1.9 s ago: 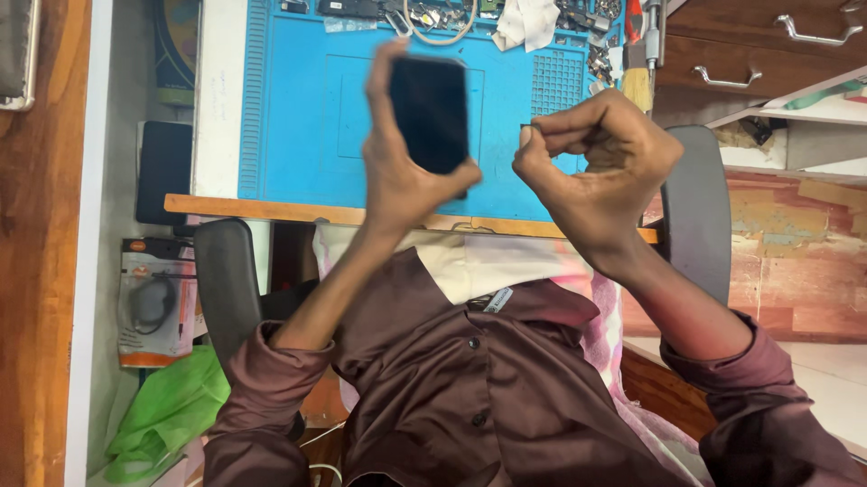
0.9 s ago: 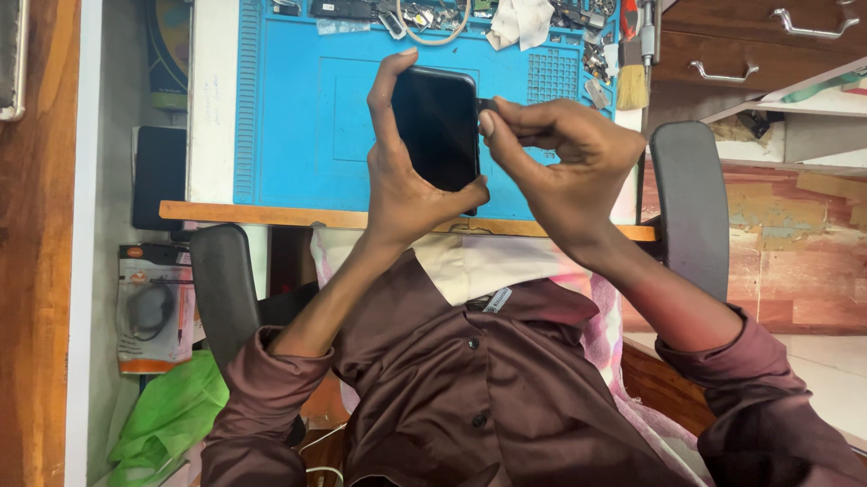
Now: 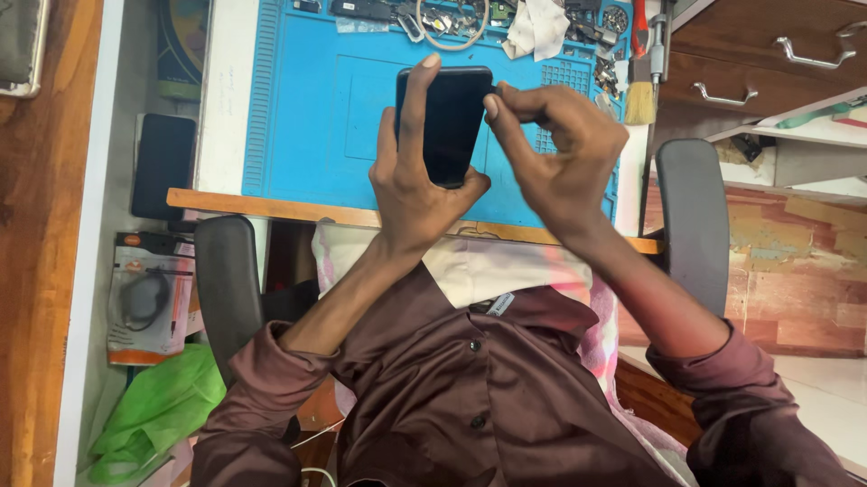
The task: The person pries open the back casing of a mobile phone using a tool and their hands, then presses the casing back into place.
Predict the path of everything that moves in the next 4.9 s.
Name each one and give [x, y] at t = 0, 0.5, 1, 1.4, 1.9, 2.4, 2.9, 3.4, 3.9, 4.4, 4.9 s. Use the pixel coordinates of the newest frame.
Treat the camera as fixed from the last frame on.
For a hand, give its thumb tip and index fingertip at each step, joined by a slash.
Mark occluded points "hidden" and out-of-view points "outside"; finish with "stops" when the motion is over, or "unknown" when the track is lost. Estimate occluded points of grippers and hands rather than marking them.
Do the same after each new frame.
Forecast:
black and blue smartphone: [448, 124] [454, 118] [453, 118] [454, 107] [464, 116] [390, 89] [404, 90] [428, 116] [417, 103] [406, 129] [418, 138]
small flat metal pry tool: [494, 91] [503, 83] [505, 82] [512, 85] [527, 107] [471, 158] [459, 150] stops
left hand: [471, 162]/[427, 75] [479, 176]/[444, 60] [478, 172]/[448, 66] [474, 170]/[462, 57] [467, 169]/[494, 63] [439, 138]/outside [431, 137]/outside [450, 168]/outside [441, 121]/[377, 8] [441, 120]/[365, 35] [436, 141]/[395, 42]
right hand: [496, 103]/[506, 97] [510, 97]/[514, 87] [508, 96]/[512, 87] [513, 99]/[519, 91] [520, 122]/[533, 122] [478, 165]/[482, 148] [461, 172]/[445, 127] [463, 205]/[446, 133] [450, 203]/[475, 91] [457, 181]/[449, 138] [453, 189]/[447, 146]

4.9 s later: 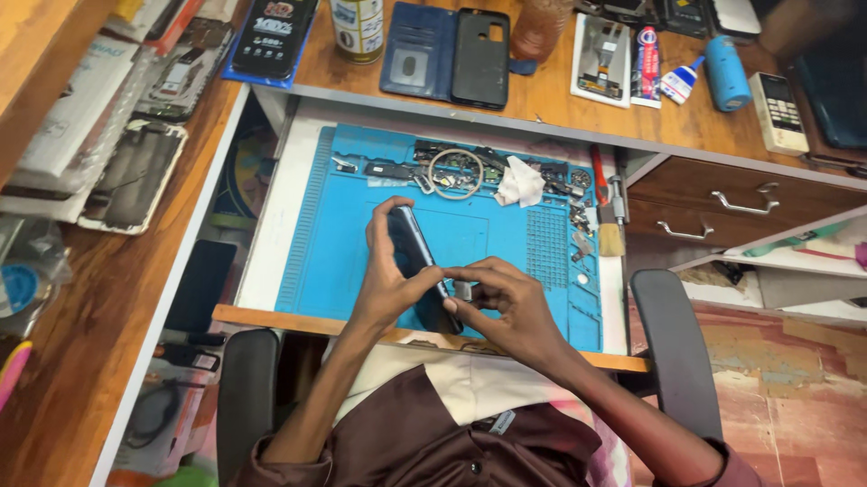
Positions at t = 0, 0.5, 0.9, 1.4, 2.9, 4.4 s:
black and blue smartphone: [423, 268] [427, 277] [408, 273] [418, 289] [423, 275] [426, 277]
small flat metal pry tool: [463, 289] [489, 279] [507, 271] [495, 277] stops
left hand: [437, 269]/[406, 201] [439, 279]/[410, 214] [418, 274]/[388, 213] [421, 295]/[412, 208] [412, 260]/[413, 199] [419, 228]/[423, 212]
right hand: [451, 307]/[446, 273] [457, 303]/[444, 285] [491, 283]/[485, 258] [433, 317]/[426, 260] [433, 324]/[431, 229] [431, 323]/[433, 234]

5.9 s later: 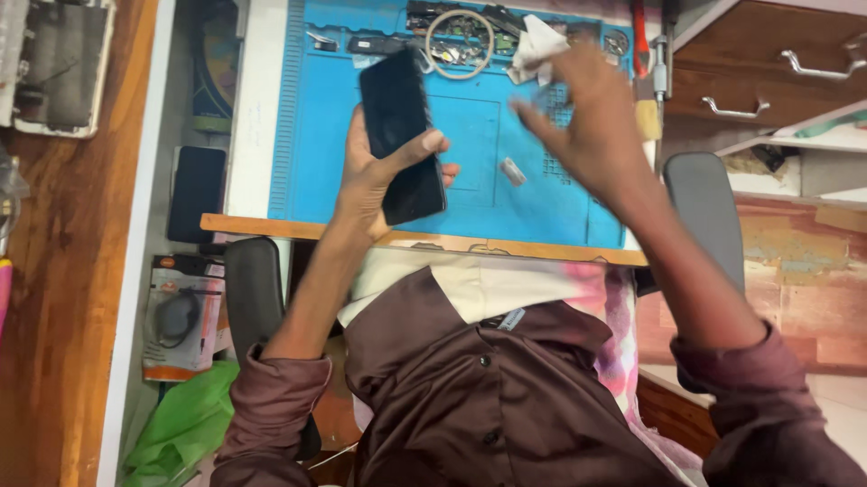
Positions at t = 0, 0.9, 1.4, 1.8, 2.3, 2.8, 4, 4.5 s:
black and blue smartphone: [402, 138] [325, 127] [336, 128] [336, 122] [328, 125] [321, 130] [328, 119] [328, 124]
small flat metal pry tool: [512, 172] [406, 167] [398, 175] [406, 178] [407, 180] [412, 166] stops
left hand: [435, 136]/[407, 105] [327, 117]/[317, 101] [339, 113]/[311, 96] [352, 114]/[304, 90] [358, 121]/[279, 89] [370, 136]/[241, 128] [373, 124]/[272, 88] [361, 126]/[278, 94]
right hand: [514, 105]/[527, 65] [418, 173]/[415, 160] [415, 174]/[413, 158] [418, 179]/[417, 164] [422, 183]/[421, 168] [423, 179]/[420, 162] [429, 166]/[427, 139] [429, 167]/[428, 145]

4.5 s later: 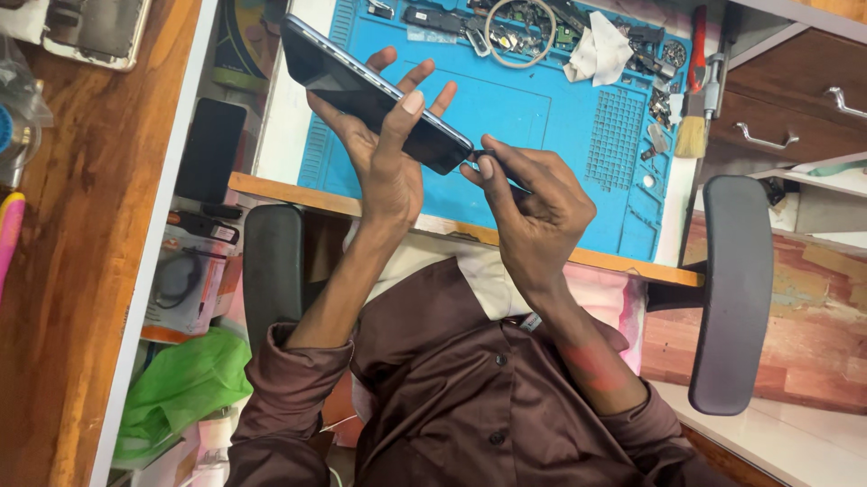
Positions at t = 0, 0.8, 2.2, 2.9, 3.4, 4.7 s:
black and blue smartphone: [378, 97] [365, 117] [374, 101] [381, 101] [376, 96] [484, 132]
small flat metal pry tool: [478, 156] [480, 162] [480, 148] [477, 149] [502, 154] hidden
left hand: [418, 106]/[325, 54] [430, 129]/[270, 98] [429, 110]/[295, 64] [426, 114]/[318, 66] [409, 105]/[334, 52] [496, 193]/[491, 92]
right hand: [486, 163]/[491, 138] [480, 175]/[490, 161] [477, 157]/[486, 147] [481, 159]/[482, 145] [505, 159]/[511, 150] [481, 171]/[493, 72]

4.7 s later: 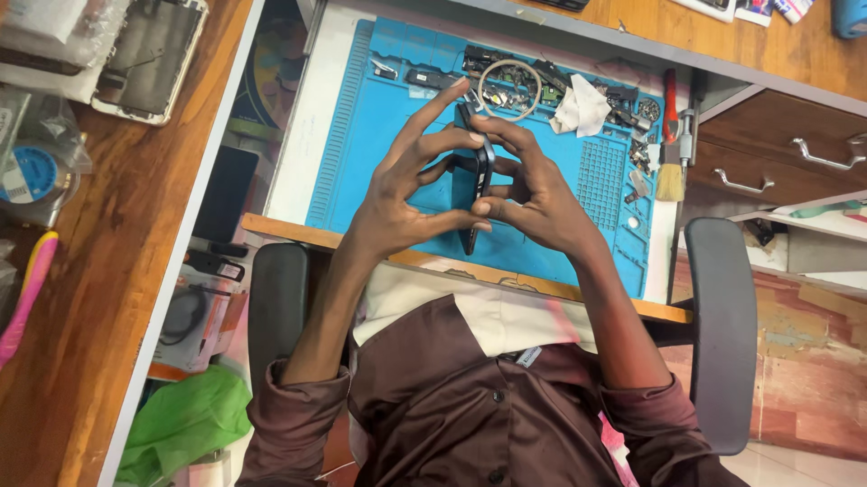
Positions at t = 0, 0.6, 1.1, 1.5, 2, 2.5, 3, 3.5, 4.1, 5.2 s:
black and blue smartphone: [474, 173] [475, 173] [463, 173] [432, 154] [418, 150] [417, 150] [413, 153] [412, 153] [403, 156] [414, 159]
small flat metal pry tool: hidden hidden [526, 210] [523, 217] [491, 189] [484, 200] [486, 189] [484, 181] [495, 173] [488, 162]
left hand: [485, 227]/[478, 140] [482, 218]/[469, 134] [475, 199]/[454, 112] [445, 148]/[395, 87] [423, 137]/[366, 88] [423, 141]/[360, 94] [420, 135]/[356, 106] [416, 136]/[351, 109] [376, 129]/[346, 122] [389, 137]/[359, 128]
right hand: [472, 208]/[481, 123] [474, 201]/[482, 116] [510, 199]/[521, 152] [518, 216]/[525, 203] [499, 195]/[496, 183] [487, 209]/[490, 198] [483, 200]/[490, 193] [482, 188]/[489, 189] [500, 180]/[498, 165] [489, 168]/[497, 151]

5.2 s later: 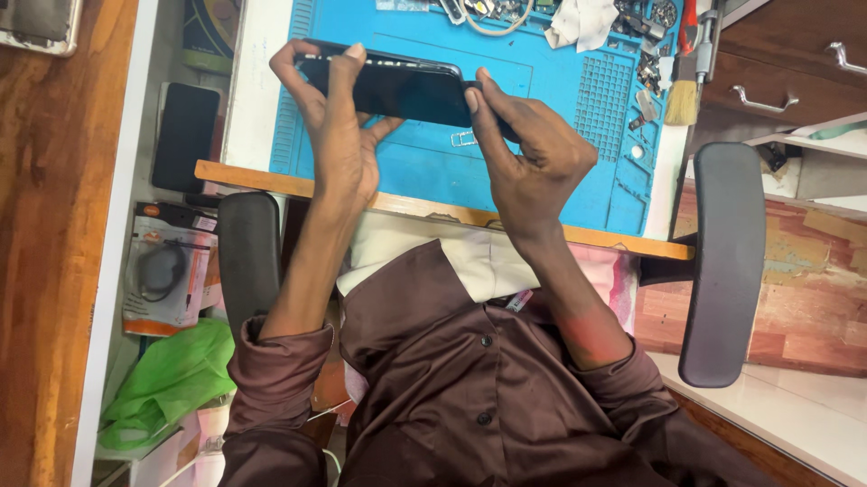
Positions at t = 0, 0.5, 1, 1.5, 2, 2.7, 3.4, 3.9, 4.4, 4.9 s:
small flat metal pry tool: [471, 85] [476, 79] [475, 89] [493, 106] [494, 98] [480, 103] [486, 94] [486, 99] [487, 106] [490, 120]
left hand: [351, 57]/[315, 47] [367, 69]/[313, 64] [360, 64]/[311, 47] [375, 67]/[325, 52] [338, 59]/[300, 47] [345, 63]/[314, 56] [349, 61]/[306, 57] [357, 63]/[315, 62] [360, 66]/[314, 51] [355, 64]/[328, 31]
right hand: [474, 93]/[483, 70] [474, 95]/[481, 76] [478, 98]/[481, 82] [495, 114]/[504, 107] [505, 106]/[508, 88] [485, 113]/[493, 98] [487, 101]/[494, 88] [483, 108]/[488, 103] [491, 114]/[496, 97] [498, 118]/[504, 103]

